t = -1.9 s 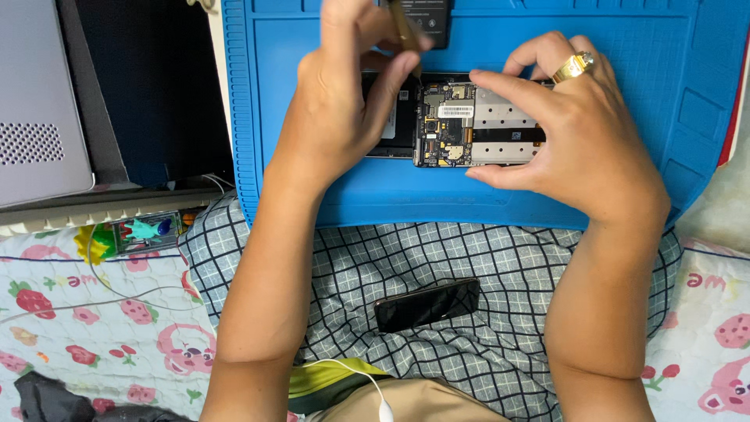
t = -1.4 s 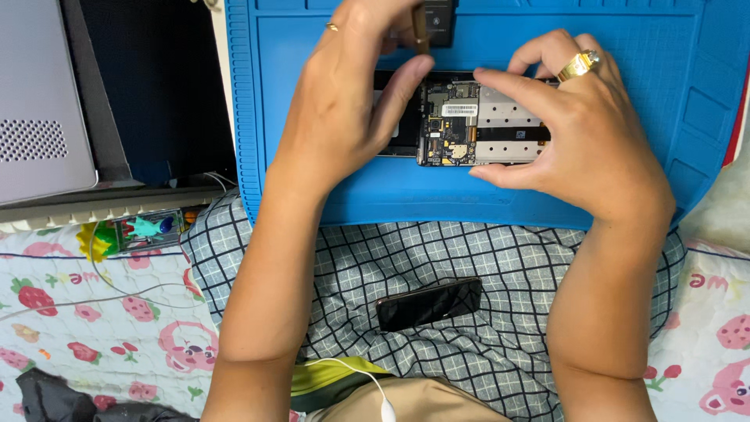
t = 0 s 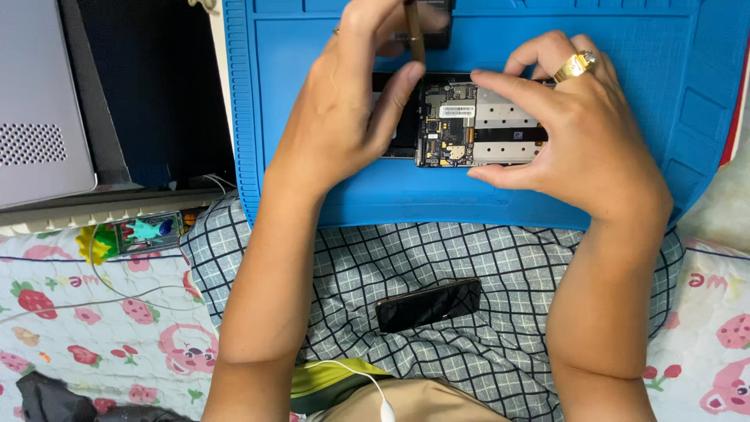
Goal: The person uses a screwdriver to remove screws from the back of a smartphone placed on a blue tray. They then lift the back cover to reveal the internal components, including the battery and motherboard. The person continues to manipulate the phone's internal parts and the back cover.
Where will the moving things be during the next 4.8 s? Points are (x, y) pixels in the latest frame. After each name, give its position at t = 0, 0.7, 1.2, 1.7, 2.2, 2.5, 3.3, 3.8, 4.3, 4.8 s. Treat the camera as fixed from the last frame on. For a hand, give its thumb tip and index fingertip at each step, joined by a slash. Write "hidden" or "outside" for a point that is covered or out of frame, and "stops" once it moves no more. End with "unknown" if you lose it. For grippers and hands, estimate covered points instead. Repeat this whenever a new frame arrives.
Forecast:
gold precision screwdriver: (415, 33) (396, 27) (254, 67) (252, 57) (291, 35) (316, 40) (442, 23) (460, 60) (438, 51) (402, 23)
phone with exposed motherboard and silver plate: (498, 124) (499, 126) (540, 94) (612, 73) (610, 71) (615, 76) (610, 77) (605, 80) stops
left hand: (418, 66)/outside (413, 59)/outside (275, 81)/(203, 34) (255, 53)/(209, 47) (304, 41)/(230, 7) (334, 50)/(268, 11) (450, 32)/outside (470, 84)/(441, 5) (447, 69)/(416, 12) (404, 32)/outside
right hand: (472, 176)/(476, 81) (470, 177)/(475, 83) (521, 153)/(538, 45) (637, 56)/(564, 54) (670, 78)/(584, 29) (691, 48)/(576, 34) (681, 34)/(565, 34) (676, 37)/(554, 40) (681, 39)/(566, 34) (681, 31)/(557, 40)

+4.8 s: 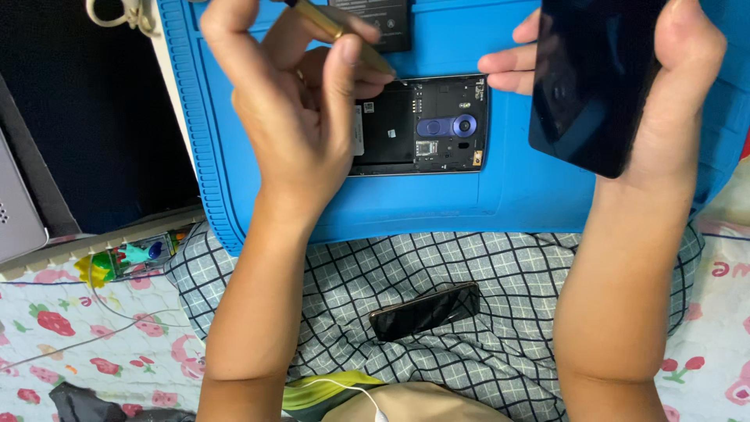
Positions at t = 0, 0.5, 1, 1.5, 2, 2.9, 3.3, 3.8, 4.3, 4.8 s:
gold precision screwdriver: (340, 34) (351, 36) (365, 40) (400, 53) (407, 68) (409, 49) (399, 43) (414, 54) (406, 59) (407, 60)
phone with exposed motherboard and silver plate: (593, 76) (591, 78) (590, 76) (587, 79) (586, 80) (587, 78) (585, 79) (585, 78) (577, 82) (575, 83)
left hand: (346, 44)/(283, 6) (373, 51)/(310, 14) (383, 62)/(328, 11) (424, 63)/(402, 33) (403, 53)/(419, 34) (413, 54)/(429, 24) (422, 58)/(399, 13) (417, 64)/(433, 18) (414, 64)/(425, 22) (436, 68)/(427, 20)
right hand: (680, 14)/(539, 26) (673, 17)/(536, 27) (679, 12)/(541, 17) (667, 23)/(529, 32) (664, 24)/(530, 29) (663, 25)/(532, 29) (670, 20)/(534, 29) (663, 20)/(529, 29) (647, 27)/(535, 22) (635, 33)/(527, 34)

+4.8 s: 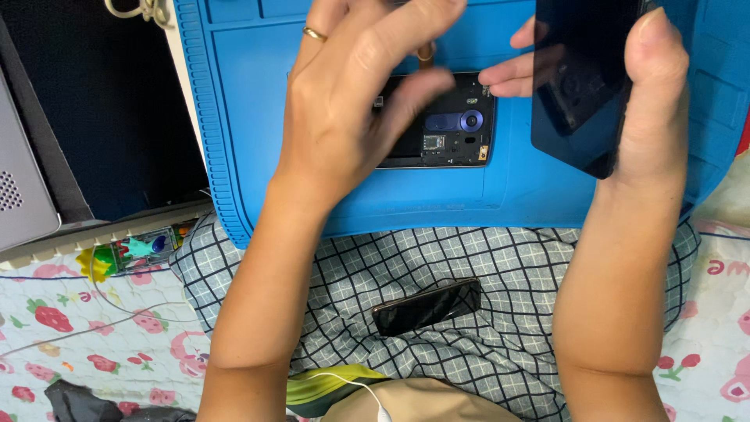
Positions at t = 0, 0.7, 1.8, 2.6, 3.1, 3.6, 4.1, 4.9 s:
gold precision screwdriver: (425, 52) (304, 10) (408, 40) (436, 50) (413, 23) (370, 26) (390, 34) (440, 85)
phone with exposed motherboard and silver plate: (584, 77) (530, 112) (495, 125) (494, 123) (494, 123) (515, 112) (542, 76) (544, 75)
left hand: (452, 61)/(448, 12) (343, 26)/outside (423, 71)/(397, 4) (430, 58)/(452, 4) (424, 58)/(403, 8) (377, 33)/outside (418, 60)/outside (450, 90)/(464, 41)
right hand: (645, 28)/(536, 32) (486, 150)/(516, 37) (472, 180)/(476, 75) (471, 177)/(472, 75) (473, 179)/(472, 75) (487, 155)/(491, 68) (505, 115)/(546, 27) (506, 120)/(543, 25)

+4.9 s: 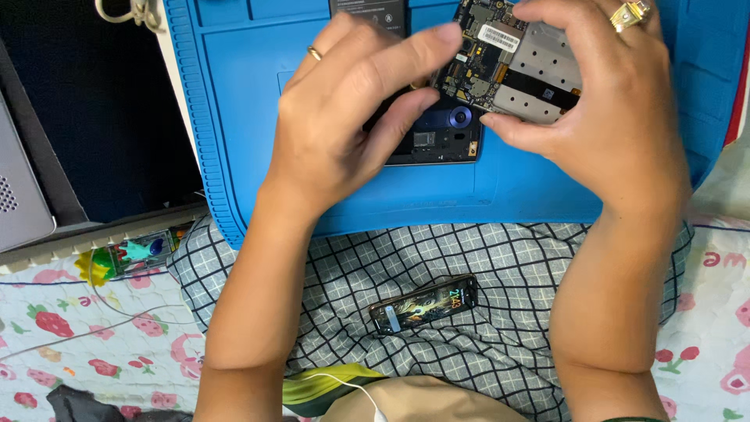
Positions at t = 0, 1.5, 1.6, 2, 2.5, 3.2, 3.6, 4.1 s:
gold precision screwdriver: (420, 82) hidden hidden hidden (392, 51) (413, 83) hidden hidden
phone with exposed motherboard and silver plate: (527, 70) hidden hidden (531, 69) (525, 76) (506, 91) stops
left hand: (430, 87)/(441, 38) (419, 95)/(428, 87) (428, 90)/(454, 51) (438, 98)/(446, 41) (413, 75)/(390, 14) (437, 105)/(400, 42) (463, 120)/(442, 69) (476, 117)/(485, 87)

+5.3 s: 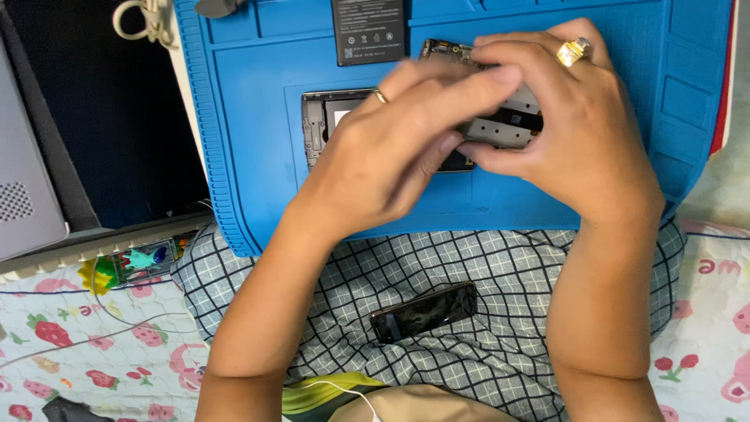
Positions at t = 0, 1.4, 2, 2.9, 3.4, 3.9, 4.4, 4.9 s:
gold precision screwdriver: hidden (300, 38) (374, 77) (370, 97) (411, 118) (424, 122) hidden hidden
phone with exposed motherboard and silver plate: (502, 105) (544, 1) outside stops
left hand: (465, 129)/(504, 84) (347, 68)/outside (398, 106)/(345, 14) (396, 122)/(339, 45) (433, 143)/(387, 68) (445, 150)/(409, 76) (450, 168)/(457, 116) (496, 183)/(530, 163)
right hand: (460, 140)/(481, 62) (516, 59)/outside (443, 151)/(457, 89) (440, 175)/(451, 94) (449, 173)/(449, 91) (448, 172)/(450, 90) (456, 175)/(450, 90) (451, 148)/(452, 93)

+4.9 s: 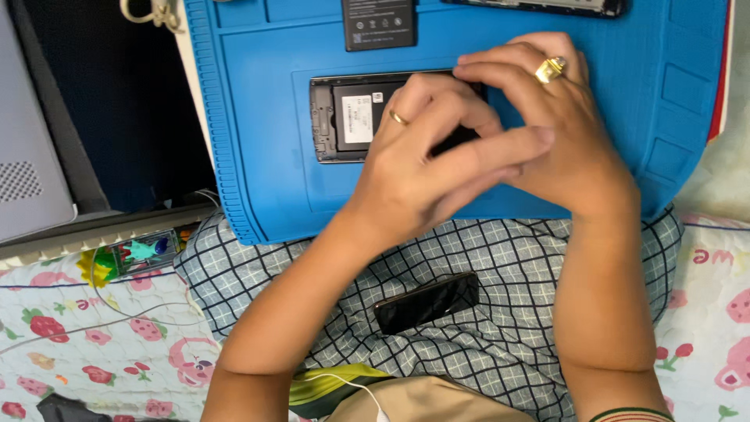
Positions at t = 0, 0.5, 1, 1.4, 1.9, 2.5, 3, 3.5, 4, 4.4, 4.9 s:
gold precision screwdriver: hidden hidden (358, 22) hidden hidden hidden hidden hidden outside (373, 105) (376, 111)
opened gold iPhone with black battery: hidden hidden hidden hidden hidden (453, 101) (504, 103) (547, 119) (525, 90) (511, 106) (513, 112)
left hand: (510, 163)/(545, 142) (495, 146)/(534, 125) (358, 52)/outside outside outside (402, 172)/(389, 164) outside outside outside/(288, 16) (441, 115)/(424, 110) (444, 118)/(429, 122)
right hand: (460, 135)/(461, 80) (459, 149)/(463, 81) (450, 169)/(459, 82) (446, 171)/(447, 87) (449, 170)/(449, 90) (474, 128)/(452, 52) (511, 94)/(490, 57) (559, 106)/(524, 92) (525, 91)/(521, 36) (494, 112)/(522, 60) (495, 118)/(545, 59)

